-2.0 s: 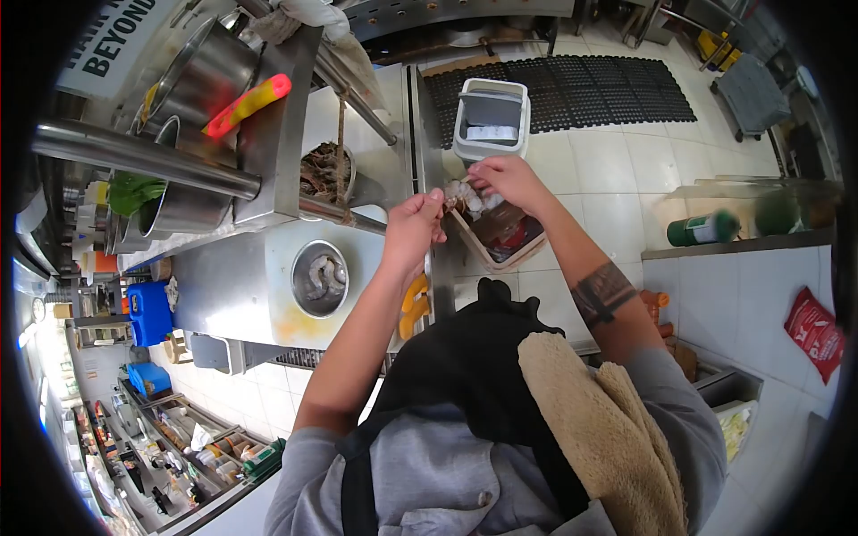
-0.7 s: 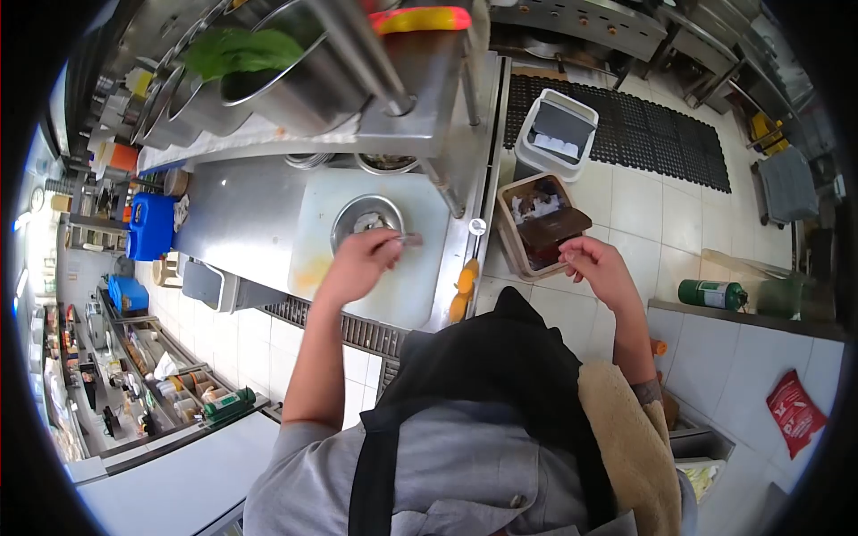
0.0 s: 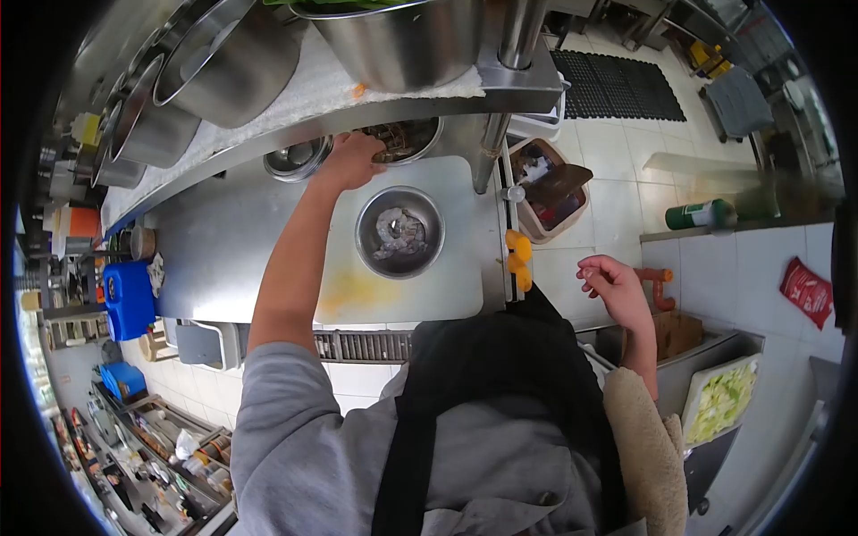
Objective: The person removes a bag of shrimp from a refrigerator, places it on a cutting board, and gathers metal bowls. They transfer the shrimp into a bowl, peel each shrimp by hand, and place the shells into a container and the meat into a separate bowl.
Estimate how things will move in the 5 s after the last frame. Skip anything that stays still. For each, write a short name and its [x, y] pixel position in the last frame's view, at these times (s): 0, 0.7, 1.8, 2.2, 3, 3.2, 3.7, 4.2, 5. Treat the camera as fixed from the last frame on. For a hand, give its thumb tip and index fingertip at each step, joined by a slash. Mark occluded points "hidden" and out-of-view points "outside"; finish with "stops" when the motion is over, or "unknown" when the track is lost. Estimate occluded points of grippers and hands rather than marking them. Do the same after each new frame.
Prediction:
raw shrimp: hidden [531, 200] [606, 158] [608, 151] [582, 148] [592, 144] [598, 152] [624, 146] [590, 170]
left hand: [387, 163]/[381, 146] [531, 202]/[513, 205] [600, 141]/[607, 167] [601, 139]/[600, 163] [573, 141]/[572, 154] [581, 139]/[587, 157] [592, 141]/[589, 164] [608, 150]/[608, 174] [588, 165]/[580, 185]
right hand: [585, 269]/[579, 264] [530, 211]/[531, 205] [605, 161]/[595, 151] [607, 148]/[601, 144] [582, 132]/[584, 135] [576, 135]/[577, 130] [603, 140]/[591, 142] [633, 135]/[624, 136] [601, 144]/[598, 140]

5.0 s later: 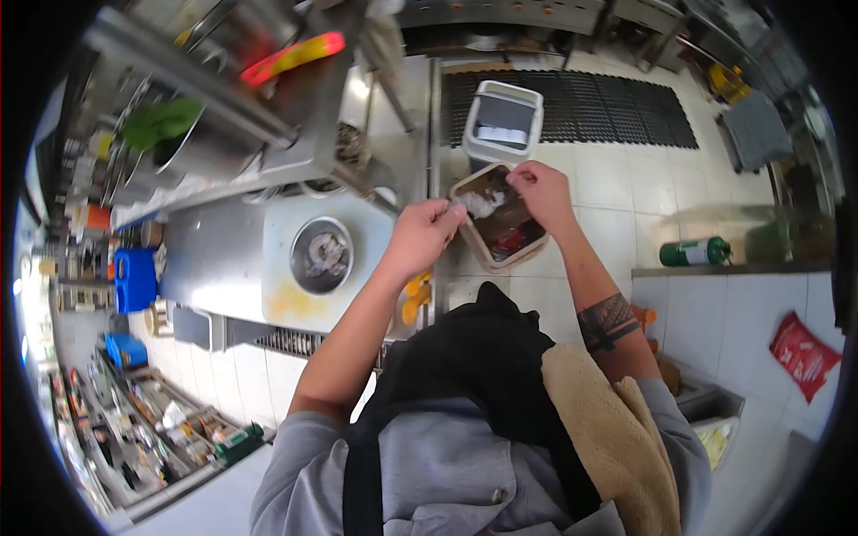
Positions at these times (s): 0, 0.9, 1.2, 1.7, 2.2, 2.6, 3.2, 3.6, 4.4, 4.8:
raw shrimp: hidden hidden hidden [340, 232] [456, 206] [457, 191] [457, 183] [498, 188] [471, 193] [479, 186]
left hand: [459, 206]/[453, 227] [302, 154]/[299, 146] [296, 159]/[297, 151] [333, 235]/[331, 220] [445, 226]/[443, 214] [455, 217]/[455, 204] [437, 177]/[441, 190] [489, 183]/[494, 201] [454, 180]/[463, 189] [466, 182]/[477, 194]
right hand: [511, 178]/[510, 173] [487, 226]/[496, 217] [485, 263]/[492, 255] [356, 248]/[363, 232] [458, 221]/[461, 227] [474, 201]/[477, 196] [481, 178]/[472, 158] [494, 180]/[486, 181] [495, 175]/[493, 180] [484, 183]/[475, 176]

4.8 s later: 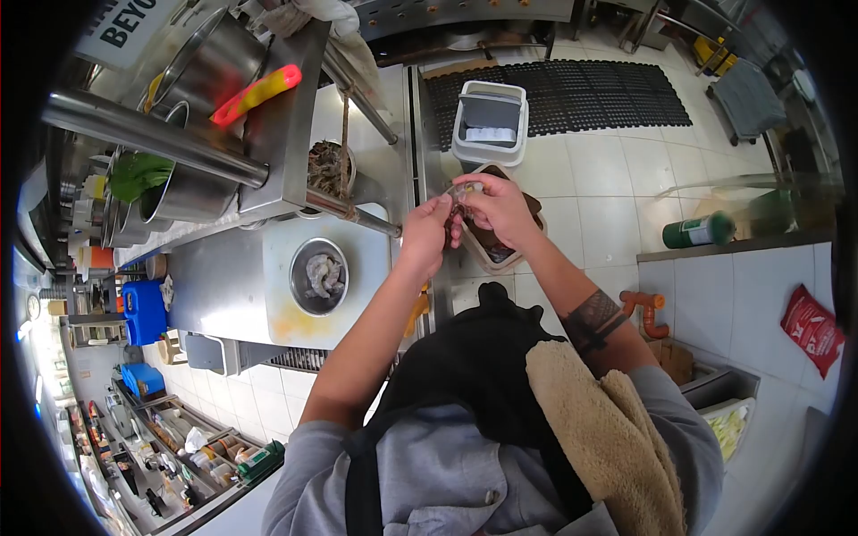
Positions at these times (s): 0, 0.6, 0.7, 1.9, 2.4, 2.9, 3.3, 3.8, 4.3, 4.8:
raw shrimp: [461, 194] [466, 202] [464, 206] [490, 205] [521, 186] [514, 188] [529, 169] [438, 225] hidden hidden
left hand: [448, 192]/[460, 203] [456, 207]/[456, 195] [451, 209]/[451, 191] [474, 198]/[468, 227] [486, 178]/[480, 185] [502, 185]/[502, 179] [488, 173]/[487, 166] [420, 227]/[418, 225] [298, 221]/[293, 209] [284, 221]/[277, 209]
right hand: [465, 191]/[456, 185] [471, 182]/[461, 190] [467, 182]/[459, 188] [500, 192]/[489, 193] [541, 173]/[530, 179] [515, 189]/[506, 183] [543, 169]/[536, 158] [512, 199]/[517, 170] [467, 212]/[481, 190] [436, 260]/[442, 241]

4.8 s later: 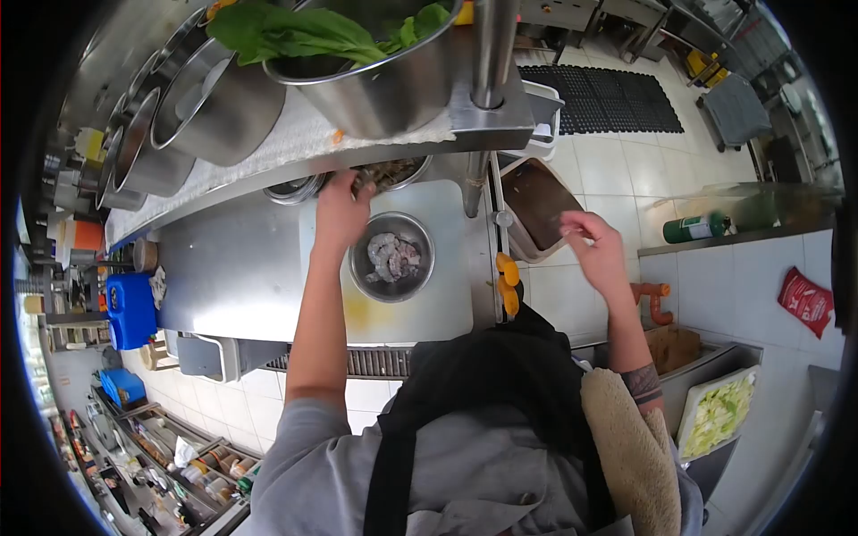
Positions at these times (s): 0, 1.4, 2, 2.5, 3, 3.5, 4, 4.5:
raw shrimp: [362, 181] [548, 234] [596, 202] [590, 209] [587, 192] [588, 187] [589, 190] [595, 195]
left hand: [373, 184]/[359, 170] [550, 237]/[541, 229] [587, 186]/[590, 207] [589, 196]/[579, 203] [586, 192]/[588, 199] [583, 191]/[583, 189] [590, 193]/[584, 185] [597, 196]/[593, 188]
right hand: [563, 231]/[564, 214] [555, 197]/[551, 199] [594, 208]/[582, 195] [588, 186]/[582, 188] [588, 185]/[579, 180] [594, 185]/[585, 180] [598, 177]/[590, 175] [597, 176]/[591, 174]

